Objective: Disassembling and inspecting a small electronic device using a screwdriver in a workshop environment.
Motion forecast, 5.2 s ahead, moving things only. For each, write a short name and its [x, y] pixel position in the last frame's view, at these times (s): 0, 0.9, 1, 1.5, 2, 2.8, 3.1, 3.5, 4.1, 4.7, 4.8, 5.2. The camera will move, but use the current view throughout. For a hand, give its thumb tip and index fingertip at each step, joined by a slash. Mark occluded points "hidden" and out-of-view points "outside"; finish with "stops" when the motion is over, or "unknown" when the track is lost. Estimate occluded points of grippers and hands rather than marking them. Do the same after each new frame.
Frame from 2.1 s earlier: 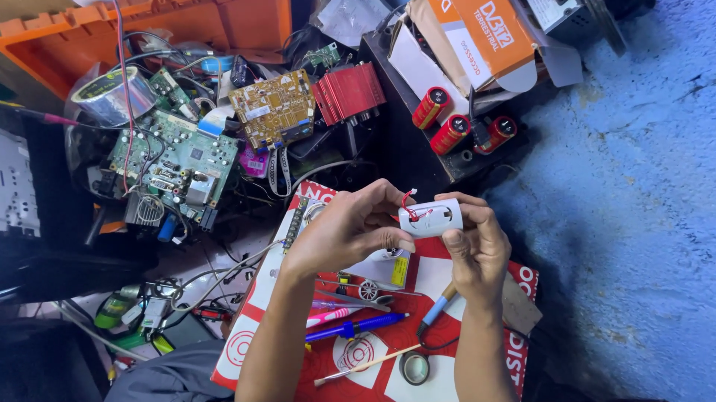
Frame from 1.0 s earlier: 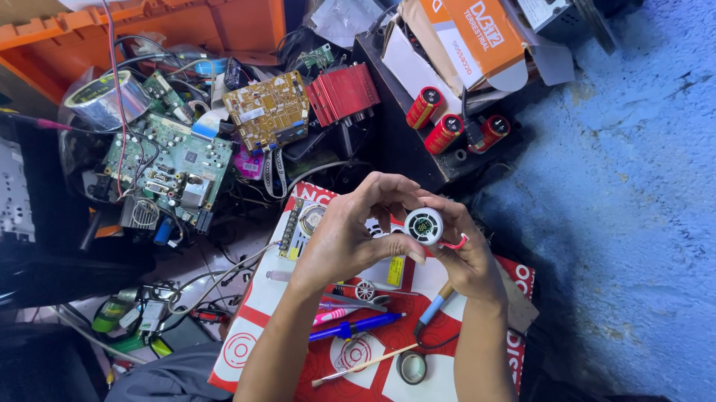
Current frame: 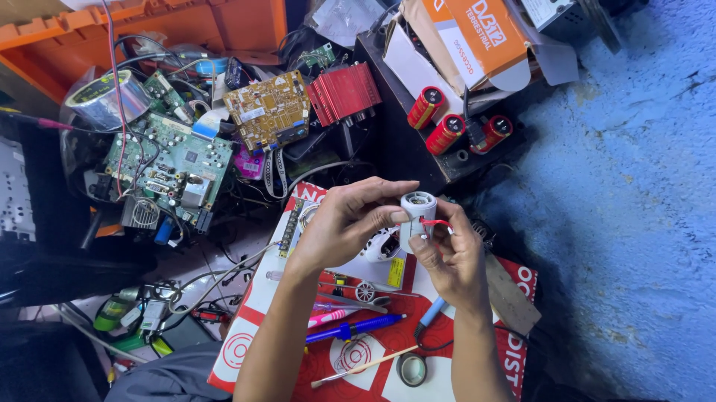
small white device with red wire: [417, 220] [419, 221] [419, 220] [421, 217] [429, 210] [433, 210] [434, 209] [439, 209] [445, 211] [449, 222] stops
left hand: [405, 213]/[411, 187] [405, 207]/[414, 185] [405, 210]/[414, 186] [406, 207]/[414, 175] [422, 219]/[428, 206] [404, 236]/[431, 238] [403, 237]/[431, 238] [418, 245]/[437, 220] [432, 231]/[448, 180] [453, 247]/[459, 195] stops
right hand: [416, 241]/[424, 206] [416, 241]/[425, 202] [416, 242]/[426, 203] [418, 238]/[429, 200] [413, 235]/[449, 181] [419, 238]/[457, 180] [413, 238]/[454, 180] [426, 247]/[461, 179] [459, 218]/[450, 177] [461, 236]/[445, 208] [462, 233]/[445, 210] [462, 234]/[451, 201]

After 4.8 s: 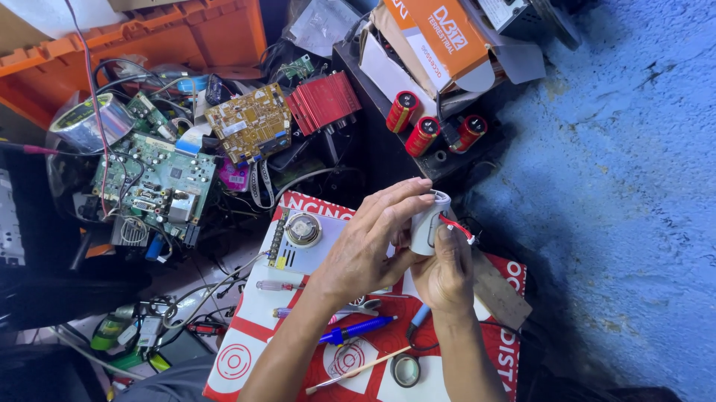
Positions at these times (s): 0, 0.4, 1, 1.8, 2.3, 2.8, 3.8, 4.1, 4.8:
small white device with red wire: [428, 222] [429, 222] [435, 232] [436, 235] [436, 236] [437, 236] [437, 234] stops
left hand: [432, 247]/[432, 196] [432, 247]/[432, 198] [436, 255]/[433, 203] [409, 251]/[434, 209] [421, 251]/[432, 209] [430, 251]/[433, 213] [437, 265]/[433, 206] [439, 289]/[424, 203] [415, 229]/[421, 222]
right hand: [444, 231]/[425, 209] [442, 232]/[430, 199] [432, 255]/[442, 198] [439, 260]/[443, 194] [442, 262]/[444, 196] [443, 259]/[441, 196] [442, 255]/[442, 194] [430, 257]/[457, 192] [435, 250]/[444, 193]

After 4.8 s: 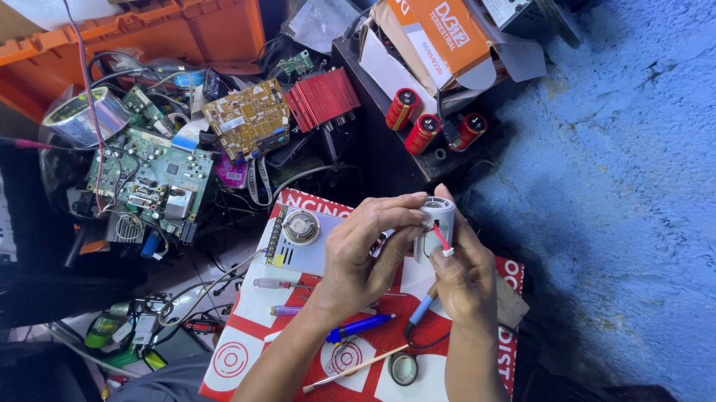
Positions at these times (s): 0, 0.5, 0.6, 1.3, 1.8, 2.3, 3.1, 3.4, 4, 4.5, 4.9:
small white device with red wire: [435, 228] [435, 232] [435, 232] [436, 234] [427, 233] [332, 268] [316, 278] [318, 276] [320, 259] [365, 295] [413, 230]
purple screwdriver: [288, 310] [288, 310] [288, 310] [288, 310] [288, 310] [288, 310] [288, 310] [294, 350] [194, 334] [256, 282] [334, 261]
left hand: [416, 227]/[423, 220] [415, 227]/[419, 220] [414, 228]/[419, 222] [414, 229]/[419, 223] [405, 231]/[409, 222] [300, 301]/[303, 299] [309, 312]/[311, 312] [301, 324]/[305, 321] [288, 329]/[262, 284] [319, 274]/[303, 250] [380, 260]/[366, 241]
right hand: [436, 248]/[445, 191] [438, 256]/[438, 196] [437, 257]/[437, 196] [438, 259]/[439, 198] [435, 259]/[431, 195] [342, 286]/[319, 240] [316, 280]/[302, 244] [317, 282]/[301, 245] [318, 273]/[317, 230] [355, 272]/[365, 228] [412, 239]/[438, 212]

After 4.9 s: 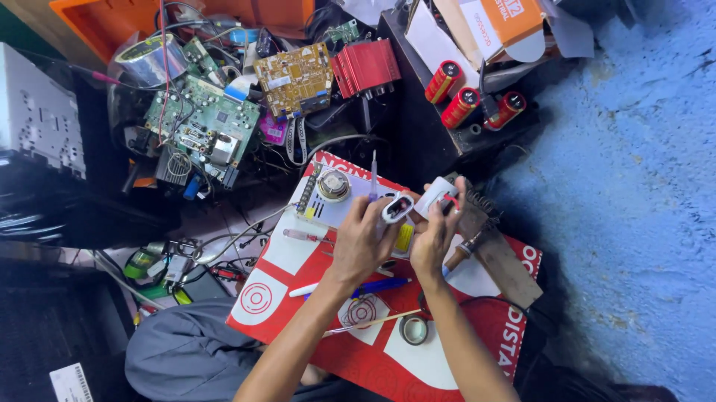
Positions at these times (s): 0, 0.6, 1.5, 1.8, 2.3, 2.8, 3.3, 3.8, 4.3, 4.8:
small white device with red wire: [436, 198] [387, 197] [387, 194] [386, 193] [386, 195] [385, 198] [384, 197] [385, 196] [395, 189] [400, 191]
white oval plastic casing: [395, 210] [335, 275] [357, 272] [296, 267] [287, 252] [292, 259] [306, 268] [300, 264] stops
purple screwdriver: [374, 188] [324, 250] [343, 238] [271, 245] [272, 222] [271, 231] [291, 230] [334, 151] [342, 139] [353, 138]
left hand: [402, 221]/[391, 201] [345, 281]/[340, 264] [368, 276]/[358, 260] [309, 266]/[295, 259] [294, 249]/[284, 243] [299, 261]/[286, 244] [316, 266]/[299, 241] [369, 222]/[328, 155] [373, 209]/[368, 181] [377, 207]/[366, 200]
right hand: [435, 205]/[463, 184] [388, 200]/[391, 174] [389, 197]/[389, 171] [390, 197]/[389, 172] [393, 199]/[390, 173] [391, 202]/[388, 175] [389, 201]/[385, 174] [386, 200]/[383, 170] [393, 195]/[407, 165] [415, 185]/[406, 162]

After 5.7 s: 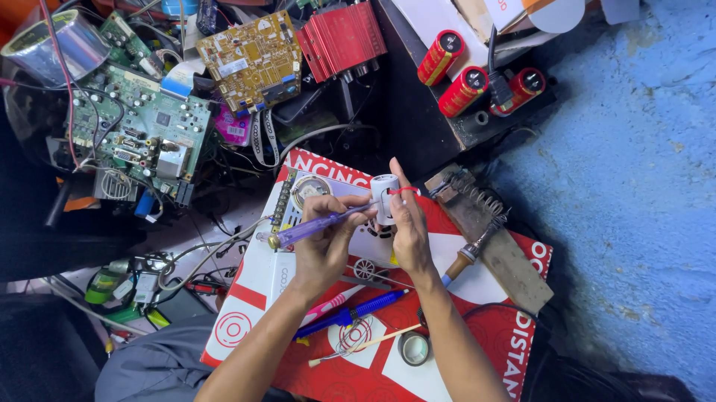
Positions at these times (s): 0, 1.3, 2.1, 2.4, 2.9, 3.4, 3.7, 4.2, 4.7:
purple screwdriver: [318, 224] [332, 245] [344, 265] [353, 271] [337, 260] [333, 257] [332, 249] [334, 249] [325, 253]
left hand: [359, 216]/[348, 212] [375, 220]/[367, 222] [378, 226]/[375, 229] [377, 228]/[380, 229] [376, 226]/[374, 227] [375, 229]/[369, 229] stops
right hand: [395, 199]/[396, 159] [370, 214]/[384, 177] [382, 212]/[381, 179] [379, 210]/[384, 180] [381, 206]/[381, 174] [388, 222]/[392, 170] [383, 222]/[393, 161] [380, 216]/[396, 162] [377, 220]/[392, 162]

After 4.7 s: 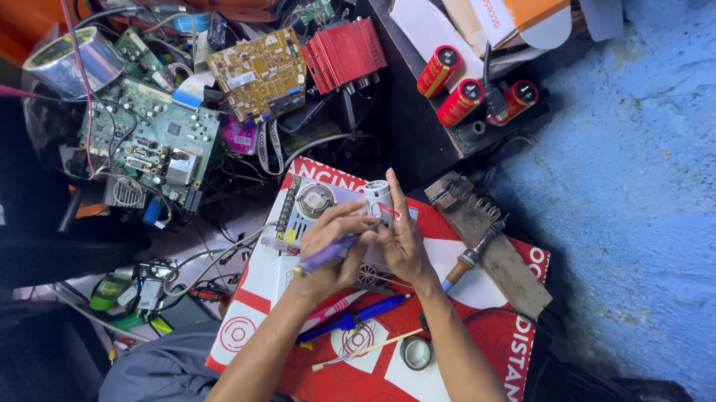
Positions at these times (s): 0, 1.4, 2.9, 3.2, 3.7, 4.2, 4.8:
small white device with red wire: [379, 203] [393, 207] [374, 216] [374, 215] [392, 207] [426, 210] [428, 213]
purple screwdriver: [332, 252] [383, 344] stops
left hand: [375, 233]/[371, 231] [380, 214]/[374, 184] [370, 207]/[381, 187] [367, 204]/[378, 187] [374, 210]/[375, 185] [425, 239]/[401, 217] [424, 241]/[401, 223]
right hand: [380, 223]/[395, 168] [429, 214]/[385, 187] [387, 237]/[369, 206] [386, 235]/[368, 206] [396, 227]/[396, 182] [459, 203]/[417, 185] [455, 195]/[418, 186]

